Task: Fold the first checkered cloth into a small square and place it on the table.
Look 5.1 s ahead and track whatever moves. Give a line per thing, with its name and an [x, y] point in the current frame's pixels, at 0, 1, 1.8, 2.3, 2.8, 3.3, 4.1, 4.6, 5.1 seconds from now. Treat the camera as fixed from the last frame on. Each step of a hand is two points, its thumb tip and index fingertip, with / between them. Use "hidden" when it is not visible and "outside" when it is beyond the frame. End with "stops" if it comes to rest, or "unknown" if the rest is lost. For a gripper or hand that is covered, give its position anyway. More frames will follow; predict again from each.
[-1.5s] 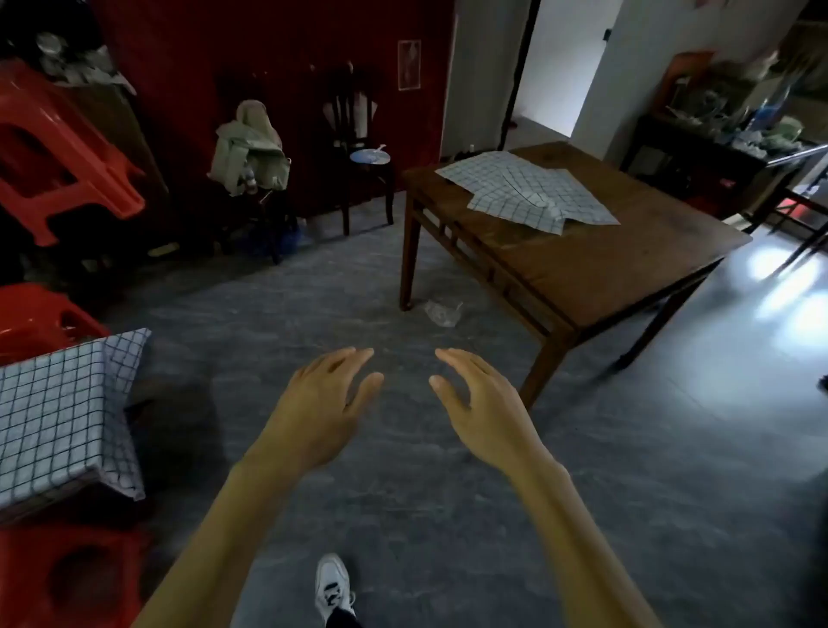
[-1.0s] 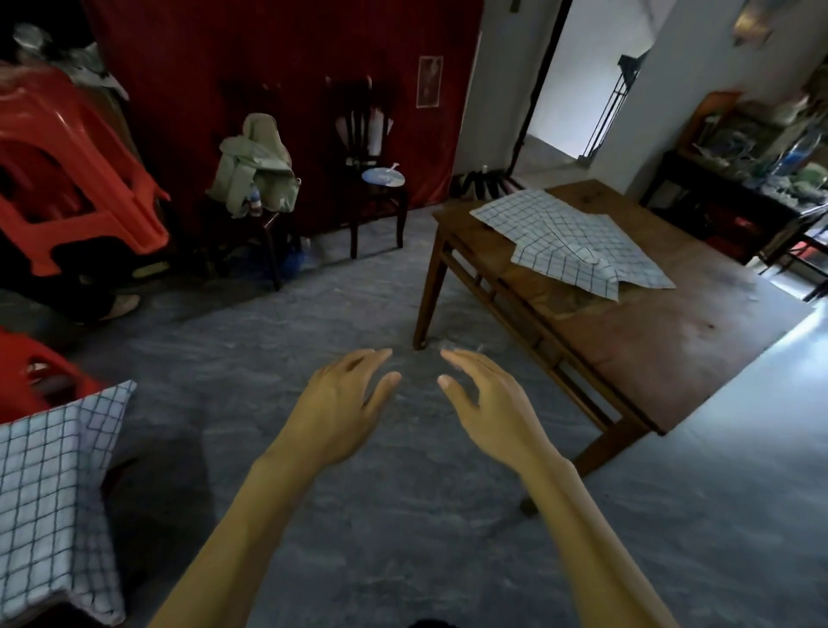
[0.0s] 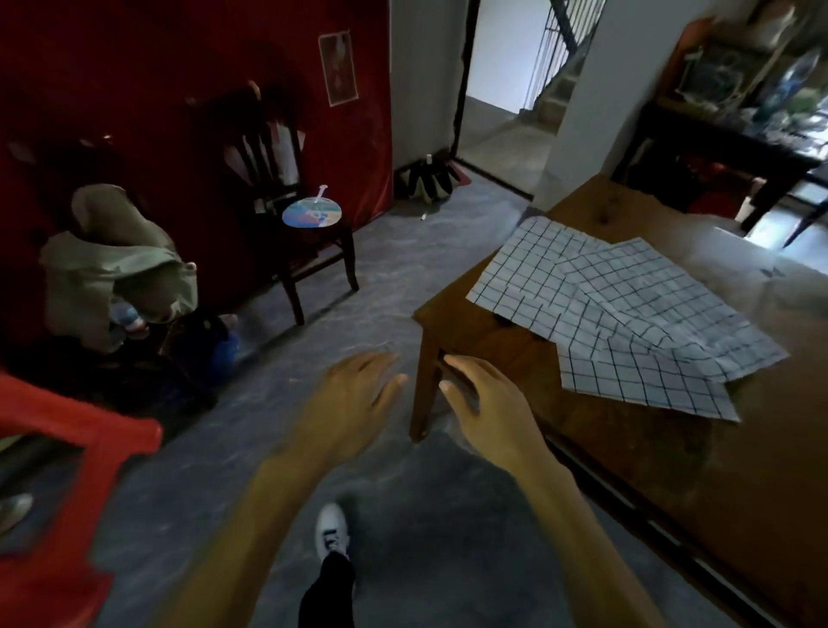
white checkered cloth: [666, 308] [666, 308] [666, 308] [666, 308] [666, 308] [666, 308] [662, 287] [670, 259] [680, 227]
left hand: [405, 374]/[395, 352] [458, 186]/[467, 184] [503, 158]/[517, 164] [545, 188]/[562, 194] [575, 229]/[590, 236] [577, 248]/[594, 256] [644, 205]/[652, 209] unknown
right hand: [444, 381]/[446, 355] [477, 199]/[489, 196] [507, 178]/[520, 186] [539, 204]/[553, 216] [560, 245]/[572, 259] [570, 257]/[565, 268] [634, 195]/[640, 208] unknown

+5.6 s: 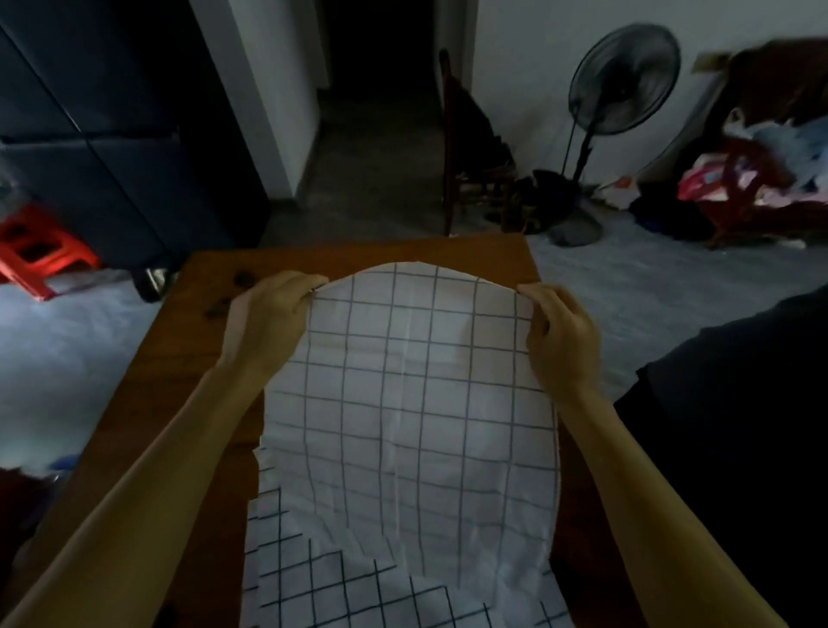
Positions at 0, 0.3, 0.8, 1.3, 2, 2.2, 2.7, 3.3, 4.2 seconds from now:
white checkered cloth: [417, 434] [415, 488] [378, 468] [364, 464] [359, 488] [351, 497] [349, 500] [372, 497] [375, 495]
left hand: [307, 291]/[314, 277] [341, 330]/[348, 320] [310, 407]/[320, 396] [257, 456]/[275, 440] [351, 450]/[340, 403] [332, 456]/[330, 414] [348, 424]/[348, 395] [348, 430]/[349, 401] [329, 420]/[320, 394]
right hand: [538, 302]/[525, 287] [509, 322]/[500, 316] [479, 435]/[471, 428] [378, 546]/[378, 535] [378, 442]/[397, 425] [363, 466]/[390, 442] [360, 457]/[393, 431] [356, 434]/[363, 407] [410, 432]/[429, 410]

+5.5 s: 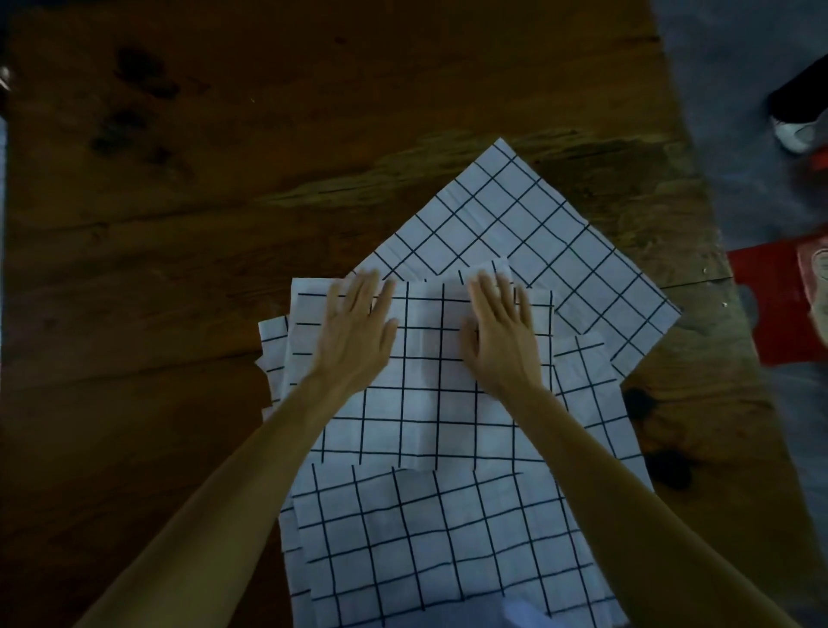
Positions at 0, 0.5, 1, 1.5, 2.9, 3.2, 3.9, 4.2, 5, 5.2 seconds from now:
white checkered cloth: [420, 375] [425, 374] [433, 375] [447, 383] [606, 422] [632, 408] [625, 461] [611, 417] [593, 431] [594, 466]
left hand: [393, 317]/[385, 278] [404, 308]/[409, 286] [404, 298]/[415, 287] [422, 305]/[429, 270] [478, 396]/[470, 395] [613, 375]/[563, 316] [562, 377]/[549, 354] [496, 359]/[500, 337] [484, 371]/[489, 350] [568, 366]/[562, 326]
right hand: [464, 314]/[477, 277] [430, 300]/[433, 283] [435, 293]/[435, 285] [448, 292]/[451, 294] outside/[788, 177] [770, 198]/[708, 156] [804, 229]/[777, 235] [797, 247]/[762, 201] [712, 312]/[720, 348] [640, 353]/[632, 370]

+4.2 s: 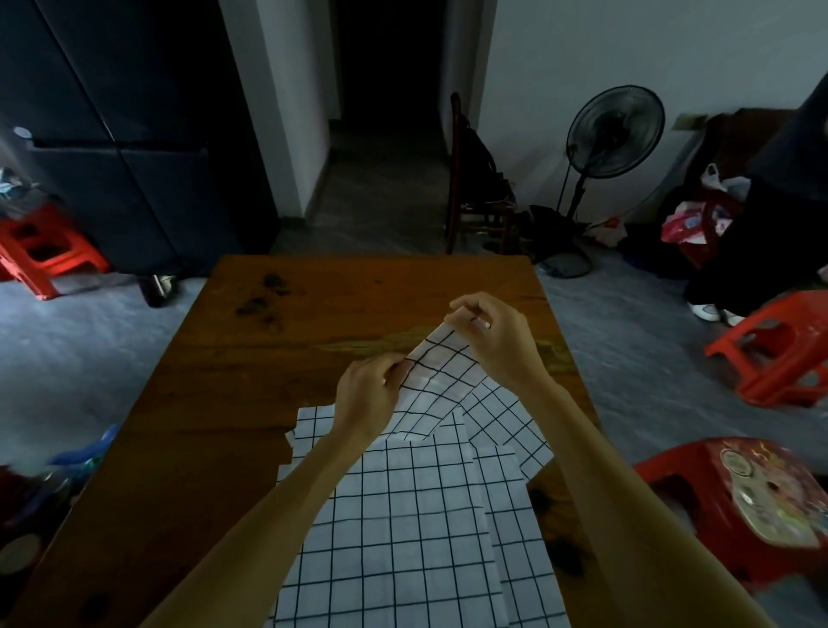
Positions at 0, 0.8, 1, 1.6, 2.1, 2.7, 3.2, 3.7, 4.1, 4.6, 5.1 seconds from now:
white checkered cloth: [437, 382] [438, 398] [436, 409] [424, 435] [426, 470] [412, 479] [414, 478] [431, 476] [435, 479] [433, 436] [410, 409]
left hand: [404, 366]/[407, 360] [402, 377]/[407, 374] [426, 367]/[429, 359] [363, 403]/[368, 404] [402, 447]/[393, 417] [379, 465]/[363, 441] [383, 462]/[365, 436] [423, 455]/[414, 422] [423, 436]/[425, 430] [416, 415]/[404, 424] [402, 388]/[403, 394]
right hand: [449, 314]/[449, 309] [456, 342]/[455, 348] [437, 351]/[437, 358] [472, 367]/[483, 392] [452, 427]/[455, 416] [442, 445]/[447, 425] [448, 442]/[450, 421] [467, 447]/[474, 421] [462, 442]/[477, 417] [463, 402]/[467, 414] [460, 396]/[476, 400]

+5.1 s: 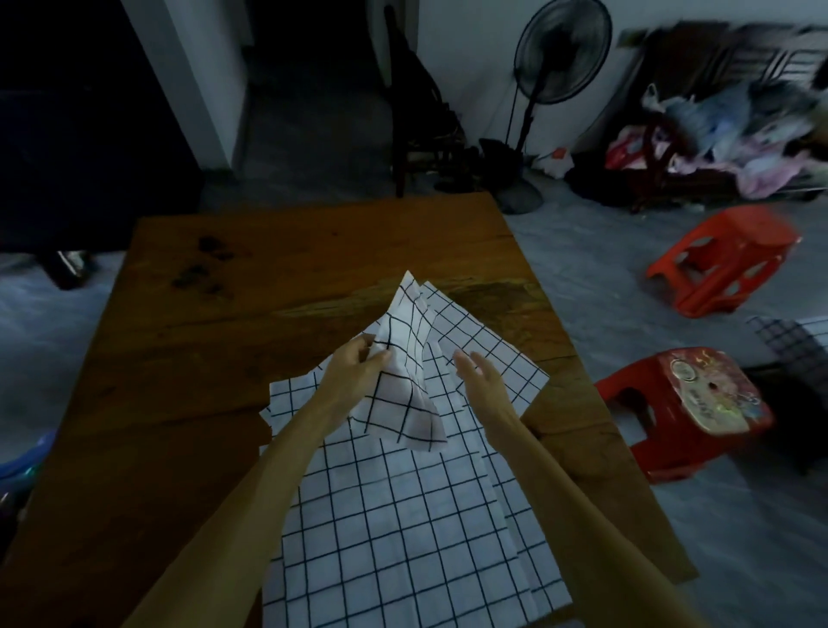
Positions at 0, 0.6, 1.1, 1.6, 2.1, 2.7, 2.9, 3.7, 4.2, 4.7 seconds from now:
white checkered cloth: [404, 369] [407, 346] [428, 325] [420, 374] [420, 458] [418, 469] [418, 464] [413, 468] [415, 477] [417, 470]
left hand: [392, 349]/[393, 355] [376, 336]/[380, 335] [370, 340]/[372, 321] [350, 335]/[369, 328] [363, 427]/[356, 401] [396, 477]/[376, 445] [408, 467]/[391, 430] [401, 473]/[385, 443] [380, 465]/[378, 445] [393, 450]/[399, 440]
right hand: [454, 349]/[467, 349] [447, 359]/[443, 356] [474, 327]/[470, 325] [477, 333]/[468, 326] [459, 405]/[459, 387] [448, 459]/[454, 428] [427, 457]/[430, 423] [412, 460]/[413, 430] [438, 456]/[438, 422] [416, 450]/[410, 413]

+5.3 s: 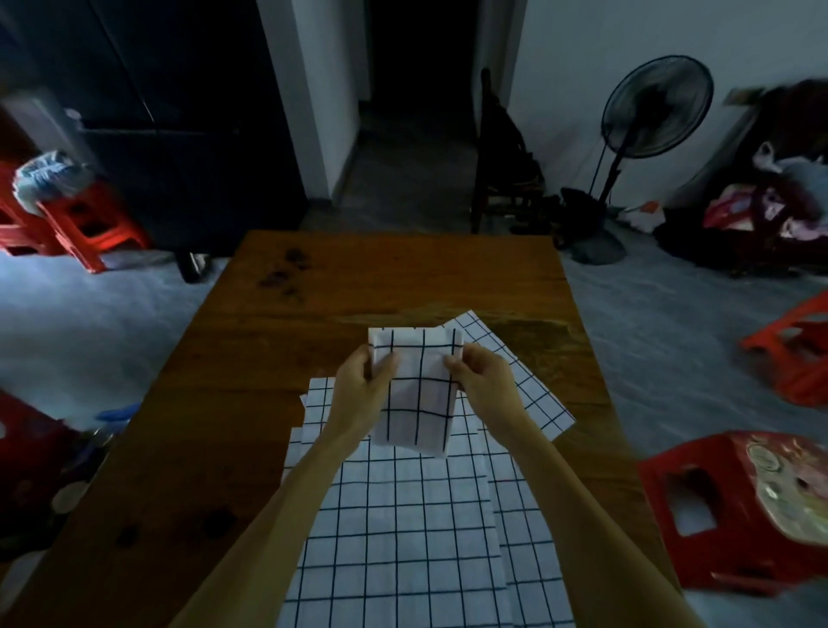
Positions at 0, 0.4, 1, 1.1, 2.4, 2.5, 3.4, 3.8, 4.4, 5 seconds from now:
white checkered cloth: [414, 388] [443, 388] [474, 404] [469, 404] [448, 469] [459, 475] outside outside [738, 334] [657, 221]
left hand: [400, 354]/[393, 367] [418, 352]/[421, 339] [452, 376]/[440, 338] [454, 383]/[455, 358] [420, 421]/[431, 414] [439, 435]/[448, 426] outside [823, 457]/[810, 450] [714, 325]/[707, 322] [636, 216]/[638, 214]
right hand: [447, 355]/[440, 365] [481, 353]/[474, 368] [478, 370]/[472, 373] [466, 373]/[462, 373] [507, 472]/[500, 480] [507, 481]/[503, 467] outside outside [755, 315]/[752, 314] [665, 206]/[666, 207]

